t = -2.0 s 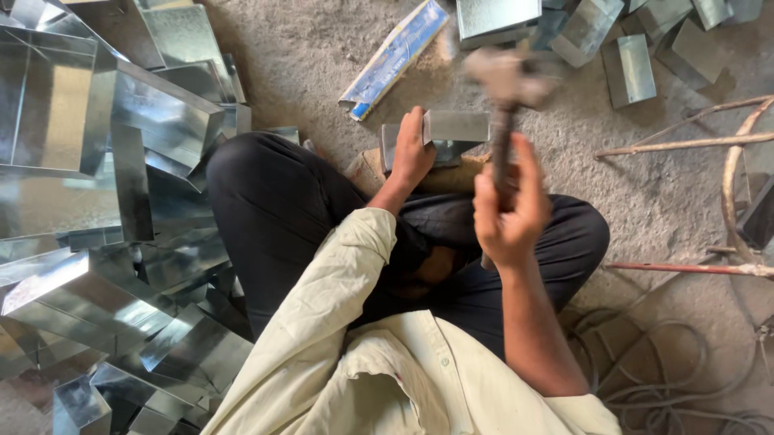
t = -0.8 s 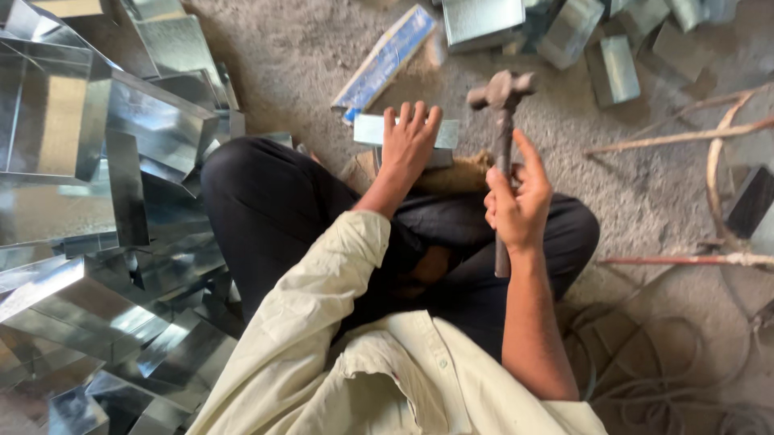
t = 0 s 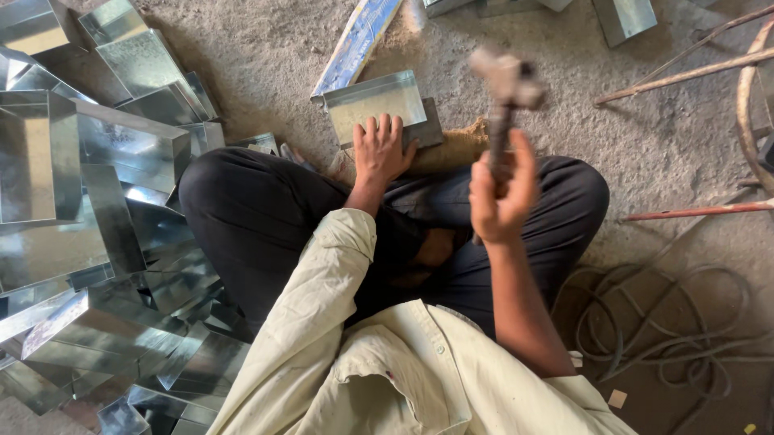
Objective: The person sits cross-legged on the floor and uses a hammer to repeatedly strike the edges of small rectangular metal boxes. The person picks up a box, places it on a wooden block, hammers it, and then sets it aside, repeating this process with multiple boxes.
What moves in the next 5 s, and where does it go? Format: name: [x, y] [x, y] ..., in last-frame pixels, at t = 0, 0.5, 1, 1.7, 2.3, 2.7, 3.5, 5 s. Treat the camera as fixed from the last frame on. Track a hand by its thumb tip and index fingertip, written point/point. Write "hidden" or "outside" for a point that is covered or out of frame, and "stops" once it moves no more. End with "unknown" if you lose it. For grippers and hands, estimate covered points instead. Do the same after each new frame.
ball-peen hammer: [499, 130] [517, 140] [464, 156] [473, 181] [430, 154] [460, 154] [441, 199] [440, 180]
small rectangular metal box: [374, 109] [377, 127] [378, 124] [406, 104] [420, 81] [361, 108] [368, 124] hidden
small rectangular metal box: [27, 157] [27, 157] [27, 157] [27, 157] [27, 157] [27, 157] [27, 157] [354, 144]
left hand: [415, 142]/[394, 126] [407, 105]/[387, 122] [402, 92]/[382, 115] [390, 79]/[386, 108] [373, 78]/[390, 104] [386, 114]/[375, 107] [353, 127]/[336, 119] [355, 146]/[356, 141]
right hand: [481, 169]/[511, 135] [500, 179]/[537, 138] [463, 175]/[476, 142] [462, 199]/[476, 166] [435, 182]/[444, 144] [450, 179]/[473, 141] [426, 177]/[444, 151] [428, 181]/[434, 172]

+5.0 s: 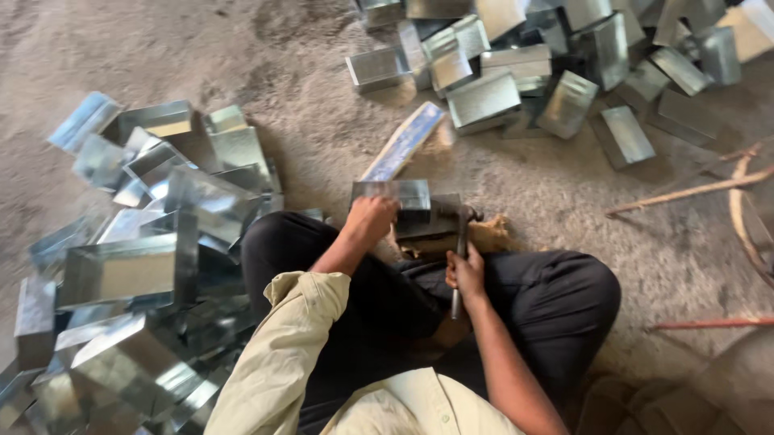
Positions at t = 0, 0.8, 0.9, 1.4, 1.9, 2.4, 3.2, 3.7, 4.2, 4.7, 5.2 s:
ball-peen hammer: [461, 251] [461, 213] [453, 215] [496, 192] [479, 198] [449, 175] [475, 184] [511, 195] [466, 222] [519, 218] [478, 245]
small rectangular metal box: [391, 202] [404, 201] [402, 199] [404, 177] [434, 163] [429, 176] [391, 174] [405, 160] [409, 167] [409, 179] [437, 164]
left hand: [390, 210]/[391, 206] [402, 193]/[418, 178] [404, 191]/[420, 177] [421, 186]/[425, 175] [421, 189]/[420, 166] [426, 193]/[423, 172] [421, 180]/[422, 166] [436, 197]/[423, 176] [431, 201]/[423, 193] [437, 170]/[422, 187] [417, 170]/[419, 188]
right hand: [449, 251]/[455, 243] [453, 226]/[469, 202] [448, 223]/[461, 199] [477, 216]/[499, 190] [472, 217]/[491, 185] [445, 196]/[455, 164] [468, 203]/[485, 171] [498, 223]/[524, 193] [460, 231]/[472, 208] [498, 240]/[527, 213] [470, 265]/[489, 240]

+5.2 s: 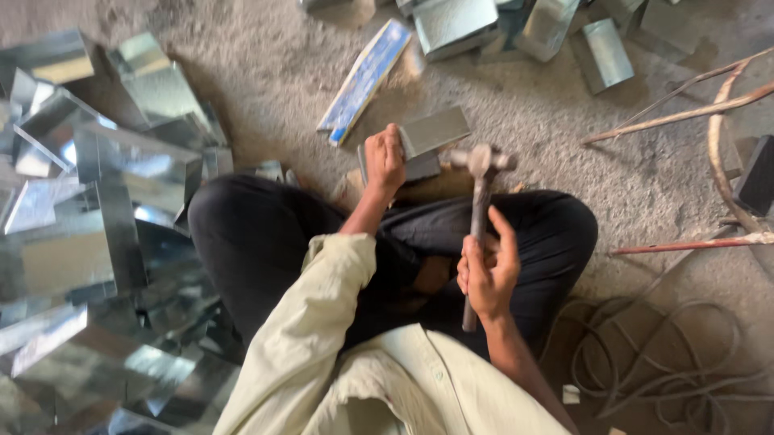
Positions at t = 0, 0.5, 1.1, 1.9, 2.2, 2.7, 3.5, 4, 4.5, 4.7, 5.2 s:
ball-peen hammer: [478, 217] [438, 195] [480, 198] [499, 189] [439, 174] [482, 161] [485, 171] [443, 156] [439, 145] [416, 158] [462, 142]
small rectangular metal box: [432, 133] [424, 135] [374, 136] [386, 171] [386, 172] [390, 153] [418, 136] [429, 150] [428, 138] [425, 139] [374, 153]
left hand: [398, 128]/[401, 146] [385, 130]/[392, 150] [405, 127]/[396, 127] [385, 148]/[397, 130] [385, 151]/[400, 130] [406, 145]/[409, 131] [397, 146]/[395, 123] [404, 156]/[399, 131] [397, 149]/[387, 118] [398, 153]/[387, 122] [395, 140]/[395, 128]
right hand: [471, 241]/[490, 210] [439, 220]/[446, 186] [478, 219]/[488, 186] [492, 216]/[506, 187] [437, 189]/[444, 164] [475, 189]/[486, 161] [477, 194]/[496, 156] [443, 183]/[449, 143] [438, 180]/[448, 141] [418, 177]/[417, 143] [457, 171]/[468, 137]

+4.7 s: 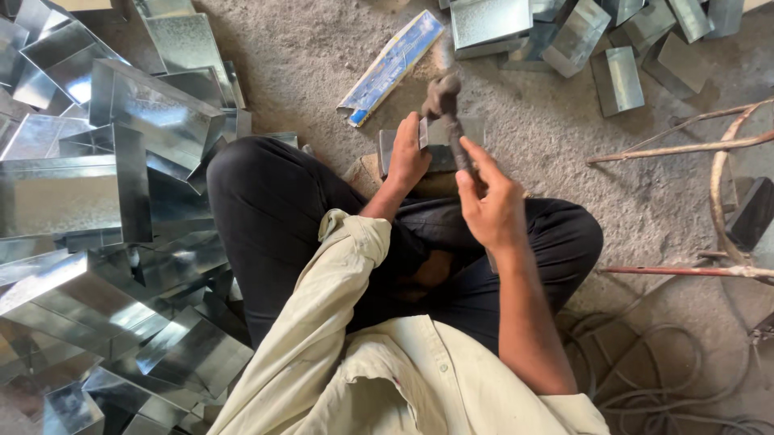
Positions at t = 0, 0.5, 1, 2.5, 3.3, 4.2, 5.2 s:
ball-peen hammer: [462, 155] [507, 147] [498, 169] [502, 219] [510, 180] [511, 189] [541, 188]
small rectangular metal box: [453, 139] [402, 145] [408, 140] [395, 179] [421, 143] [414, 133] [407, 147]
left hand: [424, 149]/[420, 116] [425, 135]/[428, 124] [428, 135]/[433, 117] [412, 179]/[420, 160] [435, 142]/[443, 129] [436, 165]/[423, 154] [440, 132]/[417, 147]
right hand: [461, 174]/[466, 140] [498, 174]/[513, 143] [490, 188]/[500, 164] [491, 233]/[522, 199] [499, 185]/[516, 160] [498, 197]/[521, 174] [528, 205]/[559, 178]

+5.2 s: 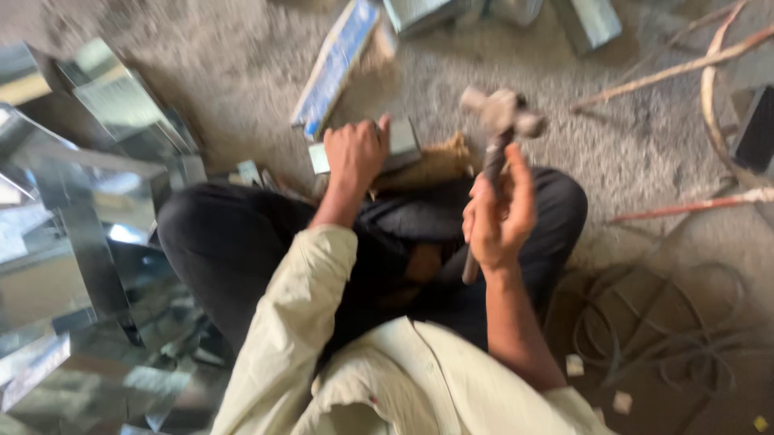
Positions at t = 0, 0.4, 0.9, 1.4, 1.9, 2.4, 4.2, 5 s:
ball-peen hammer: [492, 167] [457, 189] [458, 199] [426, 182] [462, 158] [441, 170] [428, 194] [425, 163]
small rectangular metal box: [360, 147] [364, 146] [403, 137] [406, 125] [359, 126] [370, 157] hidden hidden
small rectangular metal box: [42, 260] [42, 260] [42, 260] [42, 260] [42, 260] [42, 260] [2, 270] [348, 148]
left hand: [390, 124]/[371, 145] [392, 115]/[371, 139] [363, 122]/[371, 150] [369, 130]/[373, 130] [391, 135]/[383, 137] [348, 145]/[337, 128] outside [367, 129]/[378, 112]
right hand: [483, 188]/[509, 152] [449, 188]/[458, 158] [451, 219]/[475, 177] [422, 199]/[429, 162] [449, 171]/[471, 139] [433, 164]/[454, 139] [420, 183]/[423, 178] [413, 163]/[433, 138]

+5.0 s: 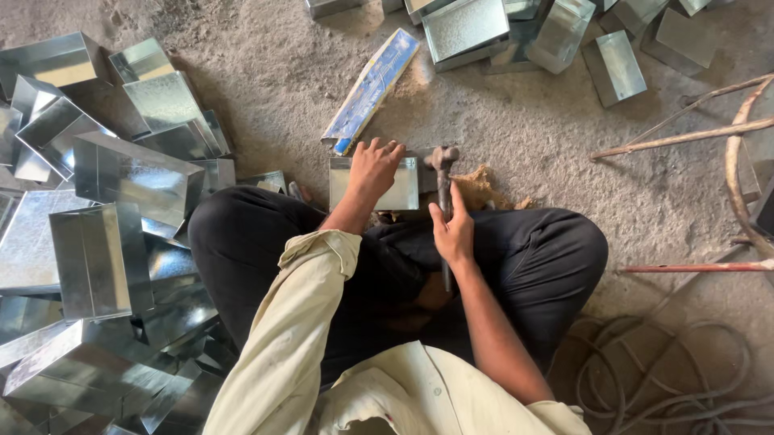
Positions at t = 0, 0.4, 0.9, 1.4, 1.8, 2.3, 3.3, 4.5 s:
ball-peen hammer: [444, 203] [442, 186] [479, 183] [475, 175] [469, 198] [438, 168] [487, 175] [477, 198]
small rectangular metal box: [374, 184] [378, 180] [387, 167] [386, 164] [423, 147] [431, 149] [393, 167] [394, 148]
left hand: [388, 163]/[400, 147] [393, 153]/[396, 151] [404, 158]/[405, 145] [404, 153]/[402, 150] [403, 159]/[397, 135] [407, 158]/[399, 136] [410, 156]/[410, 153] [417, 169]/[407, 160]
right hand: [432, 202]/[454, 179] [434, 193]/[450, 162] [466, 195]/[489, 162] [465, 189]/[482, 157] [459, 211]/[480, 164] [435, 179]/[437, 133] [478, 198]/[495, 163] [468, 207]/[481, 175]

